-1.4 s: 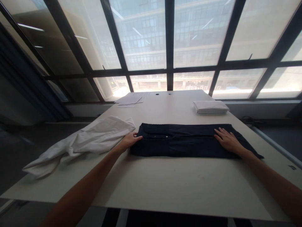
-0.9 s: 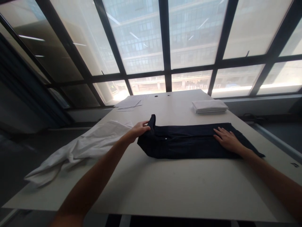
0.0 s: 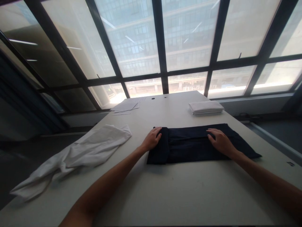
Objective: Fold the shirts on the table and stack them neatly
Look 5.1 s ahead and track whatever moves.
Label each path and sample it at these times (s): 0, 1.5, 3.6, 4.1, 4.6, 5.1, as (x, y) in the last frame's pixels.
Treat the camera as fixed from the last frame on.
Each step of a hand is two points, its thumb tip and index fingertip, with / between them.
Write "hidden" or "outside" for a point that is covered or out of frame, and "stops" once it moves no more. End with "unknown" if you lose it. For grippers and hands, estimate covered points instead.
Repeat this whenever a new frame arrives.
dark navy shirt: (194, 144) (196, 144) (191, 144) (189, 145) (187, 145) (184, 146)
right hand: (208, 134)/(205, 131) (180, 159)/(178, 155) (228, 131)/(233, 133) unknown

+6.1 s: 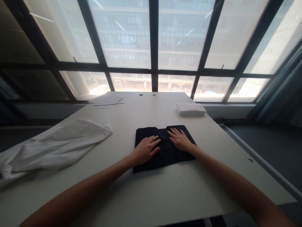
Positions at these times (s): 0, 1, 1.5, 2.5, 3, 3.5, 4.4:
dark navy shirt: (164, 148) (166, 149) (165, 149) (168, 147) (165, 145) (153, 149) (152, 149)
left hand: (160, 149)/(162, 140) (166, 139)/(168, 140) (161, 144)/(160, 134) (164, 150)/(165, 137) (159, 140)/(160, 135) (140, 126)/(144, 132) (141, 135)/(143, 125)

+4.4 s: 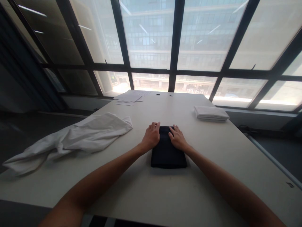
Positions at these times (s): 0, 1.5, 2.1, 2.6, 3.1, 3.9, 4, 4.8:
dark navy shirt: (168, 149) (165, 148) (171, 142) (179, 140) stops
left hand: (159, 133)/(161, 124) (163, 134)/(161, 128) (157, 128)/(156, 132) (161, 127)/(161, 130) (165, 128)/(163, 130) (163, 129)/(161, 129) (163, 129)/(162, 129) (179, 139)/(182, 131)
right hand: (170, 133)/(169, 127) (162, 145)/(165, 135) (185, 147)/(171, 142) (201, 130)/(199, 132) (201, 131)/(198, 135) (196, 133)/(196, 134) (196, 132)/(196, 134) (183, 131)/(182, 126)

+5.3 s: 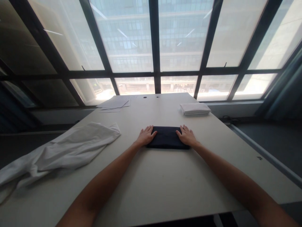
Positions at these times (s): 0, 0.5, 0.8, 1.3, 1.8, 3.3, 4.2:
dark navy shirt: (168, 137) (168, 137) (170, 137) (169, 132) (170, 123) (195, 104) (195, 107)
left hand: (156, 131)/(153, 125) (153, 132)/(150, 135) (156, 133)/(154, 135) (159, 129)/(156, 118) (160, 119)/(153, 108) (187, 101)/(188, 97) (173, 100)/(168, 99)

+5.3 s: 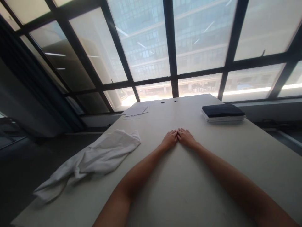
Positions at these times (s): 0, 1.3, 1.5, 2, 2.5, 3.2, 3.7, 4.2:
white shirt: (109, 150) (109, 150) (109, 150) (109, 150) (109, 150) (116, 148) (120, 147) (144, 143)
left hand: (178, 137)/(179, 132) (178, 139)/(181, 134) (178, 139)/(181, 134) (179, 139)/(182, 134) (177, 141)/(180, 139) (137, 147)/(134, 143) (139, 143)/(142, 143) (165, 155)/(168, 149)

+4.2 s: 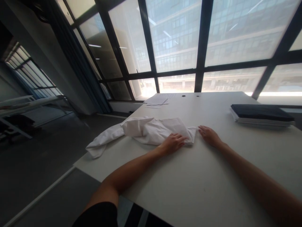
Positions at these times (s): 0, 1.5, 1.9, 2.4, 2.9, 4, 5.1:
white shirt: (159, 131) (189, 126) (190, 127) (189, 127) (192, 122) (191, 131) (186, 120)
left hand: (183, 143)/(187, 139) (170, 128)/(163, 118) (166, 127)/(165, 124) (166, 126)/(166, 120) (171, 121)/(172, 119) (158, 133)/(166, 133) (177, 130)/(179, 121)
right hand: (198, 130)/(196, 127) (219, 124)/(220, 121) (212, 126)/(217, 122) (212, 124)/(212, 122) unknown

